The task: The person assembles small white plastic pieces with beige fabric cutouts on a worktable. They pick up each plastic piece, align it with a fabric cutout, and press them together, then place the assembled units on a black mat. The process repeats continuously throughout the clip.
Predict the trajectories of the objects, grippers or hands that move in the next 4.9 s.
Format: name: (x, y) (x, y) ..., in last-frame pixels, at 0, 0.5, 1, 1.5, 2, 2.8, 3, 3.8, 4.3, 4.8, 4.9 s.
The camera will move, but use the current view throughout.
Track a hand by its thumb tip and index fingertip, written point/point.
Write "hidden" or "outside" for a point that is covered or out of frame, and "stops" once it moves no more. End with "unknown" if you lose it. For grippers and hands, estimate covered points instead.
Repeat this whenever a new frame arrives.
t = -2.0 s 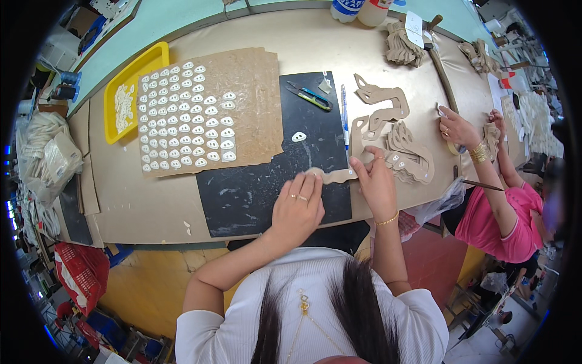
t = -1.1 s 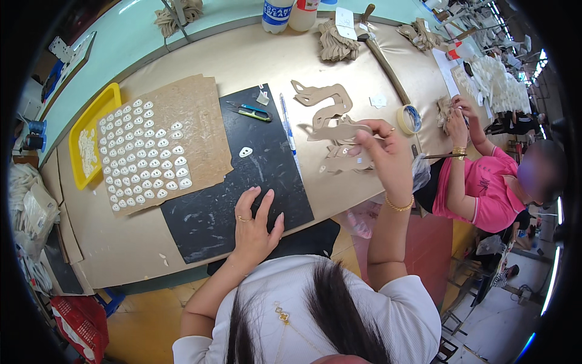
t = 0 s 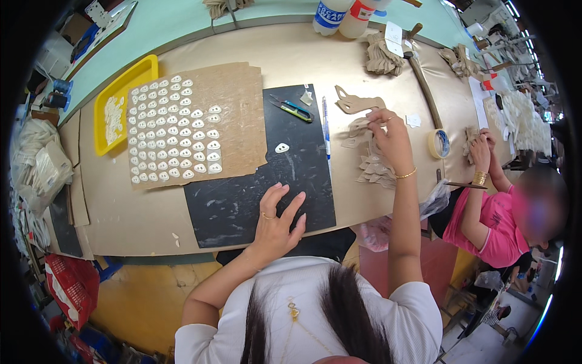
beige fabric cutout: (373, 121) (304, 151) (300, 150) (294, 150) (288, 147) (288, 146) (289, 147) (324, 161) (329, 167) (386, 146) (392, 152)
small white plastic piece: (282, 147) (282, 147) (282, 147) (282, 147) (283, 148) (284, 147) (284, 148) (297, 171) (305, 186) hidden hidden
left hand: (300, 217)/(302, 195) (284, 195)/(281, 173) (288, 188)/(286, 166) (290, 182)/(290, 161) (286, 179)/(286, 153) (286, 178)/(286, 154) (286, 178)/(287, 154) (294, 181)/(300, 159) (307, 218)/(313, 191) unknown
right hand: (369, 123)/(369, 119) (290, 146)/(295, 145) (291, 146)/(296, 145) (291, 147)/(297, 145) (293, 147)/(299, 146) (294, 144)/(300, 146) (292, 145)/(300, 146) (341, 146)/(348, 151) (333, 157)/(335, 153) (394, 147)/(393, 135) (406, 154)/(407, 144)

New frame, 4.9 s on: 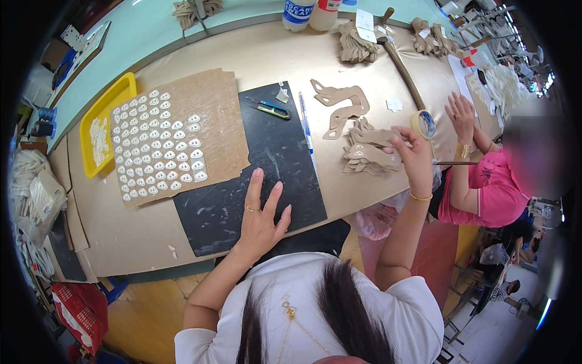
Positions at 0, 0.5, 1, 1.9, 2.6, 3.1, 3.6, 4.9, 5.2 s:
green and blue thread snips: (270, 107) (270, 107) (249, 112) (212, 134) (267, 130) (282, 158) (254, 170) (289, 179) (302, 188)
small white plastic piece: (195, 143) (195, 143) (195, 143) (198, 143) (245, 137) (238, 174) (237, 175) (276, 176) (270, 176)
left hand: (286, 208)/(280, 182) (272, 205)/(263, 179) (258, 207)/(242, 181) (261, 203)/(247, 183) (254, 205)/(242, 180) (252, 204)/(233, 180) (248, 204)/(232, 185) (250, 210)/(241, 191) (269, 198)/(267, 178)
right hand: (390, 138)/(390, 128) (298, 114)/(301, 103) (252, 118)/(253, 111) (216, 138)/(216, 131) (257, 143)/(253, 135) (284, 163)/(280, 154) (255, 179)/(254, 168) (299, 185)/(293, 176) (299, 190)/(295, 175)

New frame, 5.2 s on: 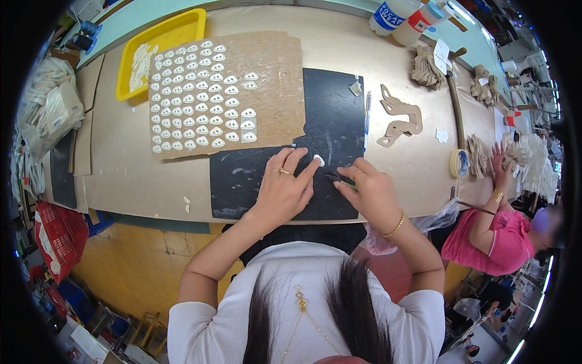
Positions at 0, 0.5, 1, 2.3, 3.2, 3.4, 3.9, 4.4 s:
green and blue thread snips: (346, 182) (344, 163) (342, 172) (344, 155) (275, 134) (282, 129) (267, 139) (266, 137)
small white plastic piece: (318, 160) (317, 160) (322, 183) (315, 171) stops
left hand: (308, 181)/(315, 161) (310, 178)/(311, 157) (308, 181)/(315, 167) (293, 184)/(291, 162) (285, 174)/(278, 156) (284, 174)/(277, 156) (252, 168)/(248, 153) (254, 167)/(250, 148)
right hand: (340, 184)/(342, 168) (335, 163)/(336, 153) (340, 173)/(336, 165) (331, 163)/(331, 145) (270, 138)/(267, 131) (272, 135)/(266, 124) (273, 144)/(264, 138) (272, 139)/(264, 136)

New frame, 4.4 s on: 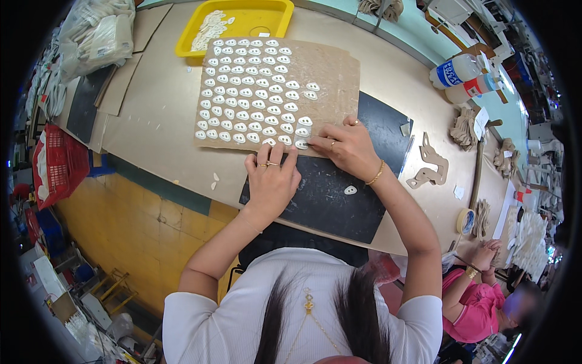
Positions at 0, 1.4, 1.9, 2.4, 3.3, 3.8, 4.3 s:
green and blue thread snips: (314, 145) (317, 134) (325, 135) (363, 142) (356, 170) (362, 162) hidden
small white plastic piece: (301, 144) (305, 146) (304, 144) (342, 148) (354, 179) stops
left hand: (291, 169)/(295, 149) (295, 170)/(299, 151) (296, 170)/(298, 151) (293, 174)/(296, 151) (332, 197)/(345, 182) (346, 197)/(355, 182) (311, 183)/(314, 157)
right hand: (318, 148)/(313, 143) (320, 143)/(312, 138) (319, 148)/(312, 137) (359, 154)/(350, 139) (364, 178)/(372, 183) (372, 166)/(374, 170) (320, 131)/(323, 132)

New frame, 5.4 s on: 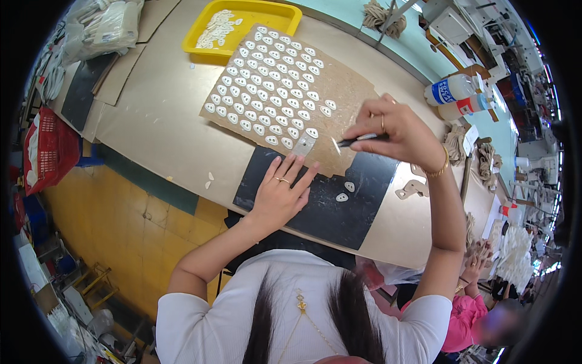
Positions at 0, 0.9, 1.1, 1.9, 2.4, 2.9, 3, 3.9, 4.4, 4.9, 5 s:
beige fabric cutout: (421, 184) (421, 184) (421, 184) (421, 184) (430, 179) (465, 207) (468, 218) (354, 206) stops
green and blue thread snips: (362, 140) (350, 169) (349, 171) (380, 158) stops
small white plastic piece: (336, 146) (353, 176) stops
left hand: (305, 191)/(316, 164) (324, 192)/(338, 178) (341, 197)/(351, 180) (329, 191)/(337, 176) (308, 202)/(320, 187) (310, 205)/(323, 194) (311, 206)/(323, 197) (315, 217)/(328, 203) stops
right hand: (355, 150)/(345, 137) (361, 177)/(367, 182) (359, 178)/(363, 182) (381, 151)/(388, 145) (413, 188)/(417, 185) (480, 208)/(478, 205) (478, 212)/(477, 208) (342, 198)/(345, 197) stops

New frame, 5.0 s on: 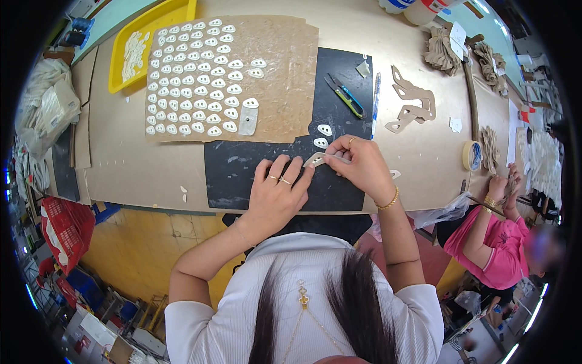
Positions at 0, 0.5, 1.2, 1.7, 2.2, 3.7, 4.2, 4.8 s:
beige fabric cutout: (339, 159) (338, 159) (315, 162) (318, 162) (315, 160) (354, 178) (358, 187) (411, 168)
left hand: (301, 189)/(310, 166) (300, 189)/(310, 166) (308, 204)/(317, 183) (313, 200)/(317, 180) (308, 202)/(313, 183) (316, 187)/(320, 170) (309, 193)/(319, 171) (303, 198)/(315, 179)
right hand: (327, 160)/(331, 154) (326, 156)/(332, 153) (323, 162)/(326, 163) (327, 168)/(326, 156) (328, 179)/(318, 162) (377, 146)/(373, 133) (379, 166)/(382, 164) (409, 167)/(408, 159)

